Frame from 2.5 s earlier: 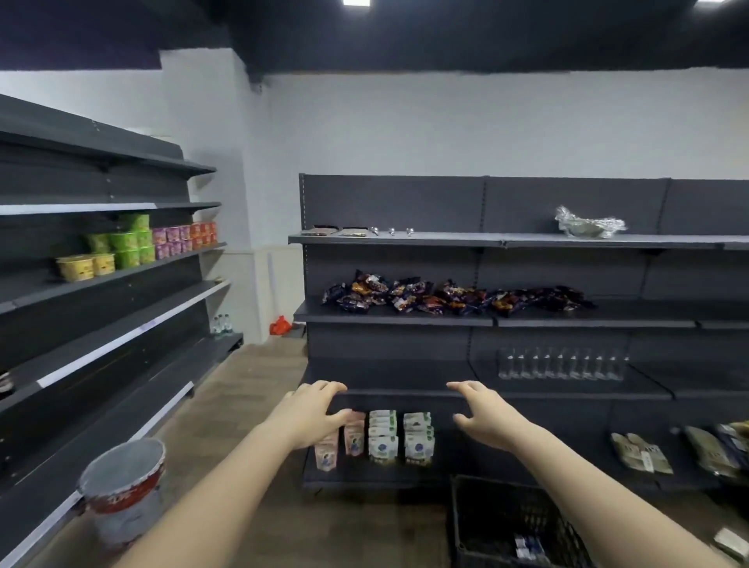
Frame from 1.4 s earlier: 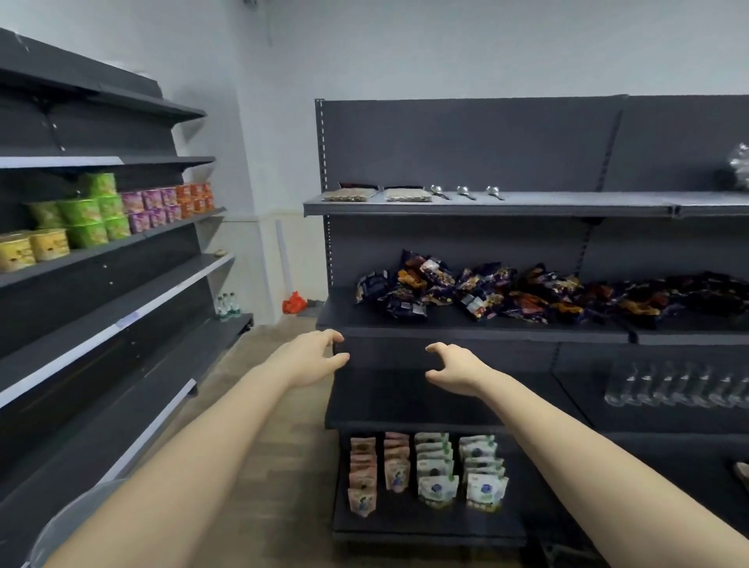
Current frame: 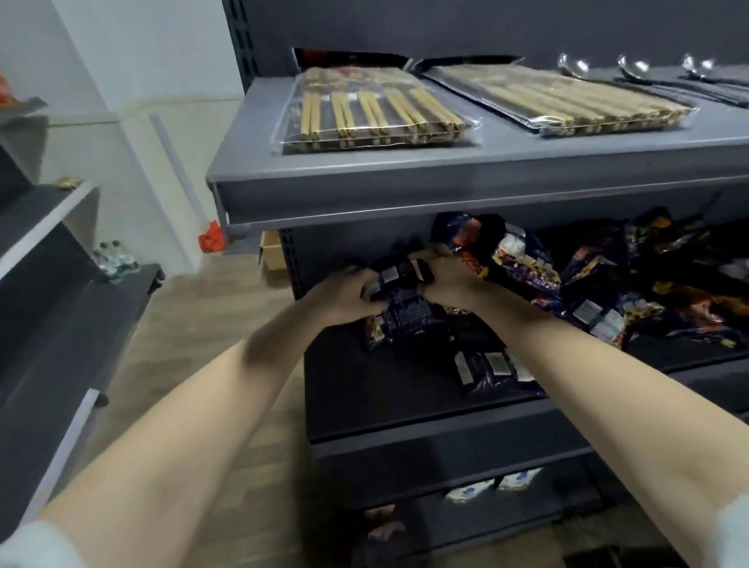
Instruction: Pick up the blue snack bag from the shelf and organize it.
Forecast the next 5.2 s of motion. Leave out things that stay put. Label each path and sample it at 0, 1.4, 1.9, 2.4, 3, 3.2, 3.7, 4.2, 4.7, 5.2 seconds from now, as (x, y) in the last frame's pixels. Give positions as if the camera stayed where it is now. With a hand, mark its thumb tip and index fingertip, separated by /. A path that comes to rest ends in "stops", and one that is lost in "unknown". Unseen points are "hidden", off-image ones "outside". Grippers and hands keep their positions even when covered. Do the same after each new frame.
blue snack bag: (400, 319) (384, 326) (352, 295) (340, 340) (345, 301) (347, 270) (329, 291) (351, 296) (362, 275) (355, 273)
blue snack bag: (399, 278) (420, 306) (422, 305) (431, 309) stops
left hand: (387, 302)/(379, 276) (385, 359)/(386, 303) (356, 283)/(353, 271) (342, 303)/(333, 318) (303, 239)/(331, 277) (254, 250)/(290, 258) (329, 297)/(317, 289) (342, 303)/(331, 281) (344, 328)/(331, 305) (354, 373)/(326, 329)
right hand: (417, 288)/(409, 254) (419, 305)/(419, 285) (403, 258)/(400, 249) (359, 297)/(354, 253) (363, 292)/(361, 262) (370, 268)/(381, 245) (358, 302)/(372, 293) (353, 306)/(358, 272) (365, 286)/(375, 256) (357, 278)/(372, 251)

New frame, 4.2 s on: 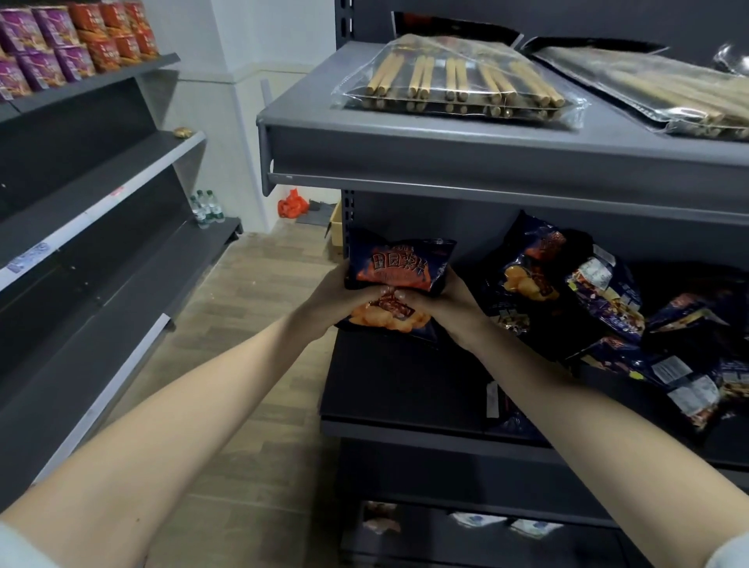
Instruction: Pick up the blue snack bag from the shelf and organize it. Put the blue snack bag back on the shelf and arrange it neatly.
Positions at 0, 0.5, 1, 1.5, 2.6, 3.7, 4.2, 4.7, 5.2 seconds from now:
blue snack bag: (396, 285) (413, 265) (406, 262) (392, 264) stops
left hand: (386, 290)/(379, 265) (381, 315)/(375, 290) (382, 363)/(365, 312) (379, 362)/(364, 320) (431, 337)/(425, 291) (566, 403)/(571, 363) (553, 378)/(572, 361) (557, 377)/(570, 350) (552, 385)/(570, 349)
right hand: (395, 296)/(409, 262) (413, 278)/(432, 250) (408, 269)/(430, 245) (397, 273)/(421, 253) (455, 280)/(473, 248) (588, 386)/(590, 369) (532, 443)/(552, 399) (541, 451)/(544, 403) (546, 453)/(541, 413)

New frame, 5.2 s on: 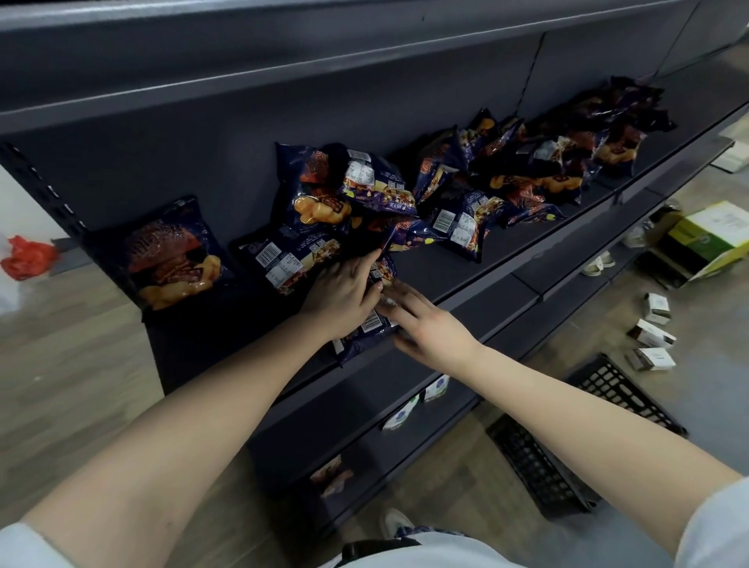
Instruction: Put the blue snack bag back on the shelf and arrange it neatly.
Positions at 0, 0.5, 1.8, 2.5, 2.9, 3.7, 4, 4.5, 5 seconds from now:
blue snack bag: (367, 316) (367, 276) (331, 257) (339, 356) (303, 255) (171, 269) (166, 280) (198, 279) (188, 278)
left hand: (378, 281)/(375, 245) (356, 232)/(358, 222) (311, 269)/(313, 234) (319, 335)/(326, 318) (225, 188)/(242, 190) (170, 300)/(159, 293) (157, 305)/(120, 297) (186, 300)/(154, 288) (178, 303)/(138, 285)
right hand: (400, 334)/(381, 306) (393, 283)/(382, 260) (391, 183)/(379, 182) (337, 331)/(337, 312) (318, 243)/(313, 235) (222, 282)/(227, 253) (242, 299)/(233, 268) (267, 300)/(263, 273) (270, 308)/(267, 282)

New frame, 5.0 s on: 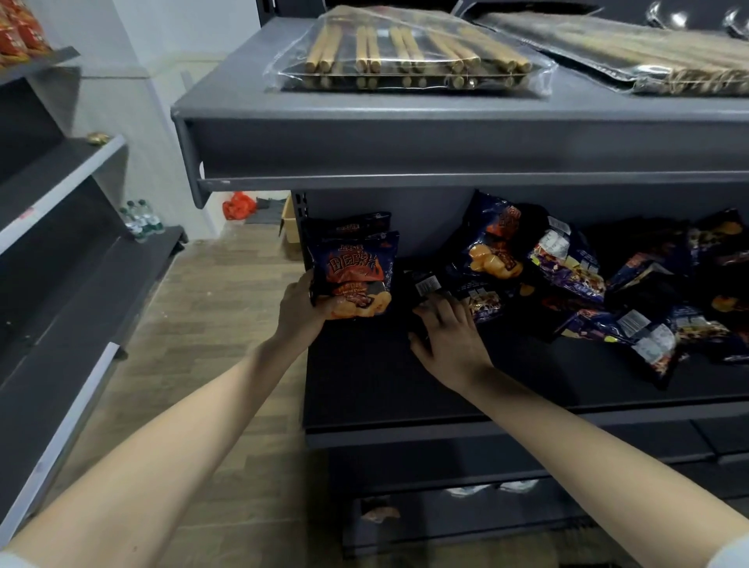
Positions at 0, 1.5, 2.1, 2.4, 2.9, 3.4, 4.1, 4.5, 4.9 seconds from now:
blue snack bag: (459, 296) (459, 296) (470, 307) (475, 304) (467, 278) (461, 356) (473, 286) (412, 273) (360, 302)
left hand: (343, 296)/(320, 269) (487, 341)/(478, 283) (479, 330)/(484, 289) (480, 324)/(484, 286) (456, 252)/(452, 244) (466, 305)/(473, 305) (451, 273)/(439, 254) (399, 281)/(375, 255) (346, 309)/(323, 284)
right hand: (413, 334)/(418, 309) (527, 347)/(534, 324) (532, 356)/(539, 335) (530, 350)/(535, 327) (500, 321)/(512, 290) (479, 335)/(470, 316) (482, 285)/(494, 282) (421, 276)/(439, 260) (374, 305)/(403, 267)

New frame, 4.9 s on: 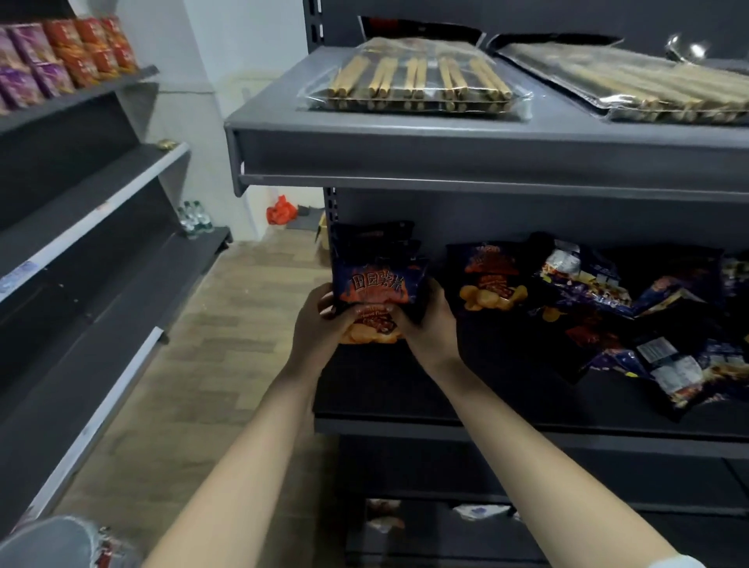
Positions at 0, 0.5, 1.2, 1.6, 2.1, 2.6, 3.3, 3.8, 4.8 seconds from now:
blue snack bag: (594, 343) (594, 343) (594, 343) (594, 343) (594, 343) (594, 343) (594, 343) (587, 349) (491, 396)
left hand: (362, 306)/(343, 282) (359, 313)/(347, 284) (362, 357)/(342, 307) (369, 354)/(353, 302) (490, 379)/(499, 323) (568, 380)/(583, 324) (577, 396)/(573, 348) (564, 334)/(537, 291) (488, 381)/(489, 325)
right hand: (388, 306)/(420, 273) (393, 320)/(423, 284) (397, 322)/(428, 288) (398, 323)/(430, 292) (558, 337)/(602, 317) (592, 344)/(607, 318) (575, 367)/(589, 334) (575, 375)/(581, 339) (497, 387)/(456, 290)

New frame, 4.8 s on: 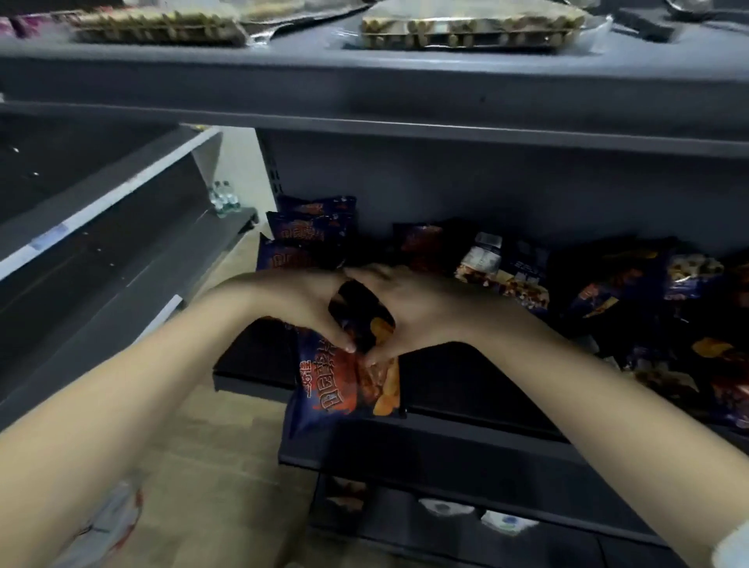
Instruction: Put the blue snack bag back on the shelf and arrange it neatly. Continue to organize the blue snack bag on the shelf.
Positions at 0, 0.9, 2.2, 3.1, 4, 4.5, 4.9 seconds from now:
blue snack bag: (346, 365) (288, 322) (283, 308) stops
left hand: (355, 351)/(378, 299) (255, 266)/(253, 234) (238, 364)/(245, 296) (235, 359)/(238, 294) (313, 324)/(316, 247) (457, 366)/(481, 295) (568, 404)/(602, 336)
right hand: (363, 359)/(345, 259) (310, 321)/(304, 296) (286, 345)/(318, 302) (274, 349)/(303, 308) (369, 304)/(402, 275) (520, 344)/(554, 320) (608, 381)/(652, 353)

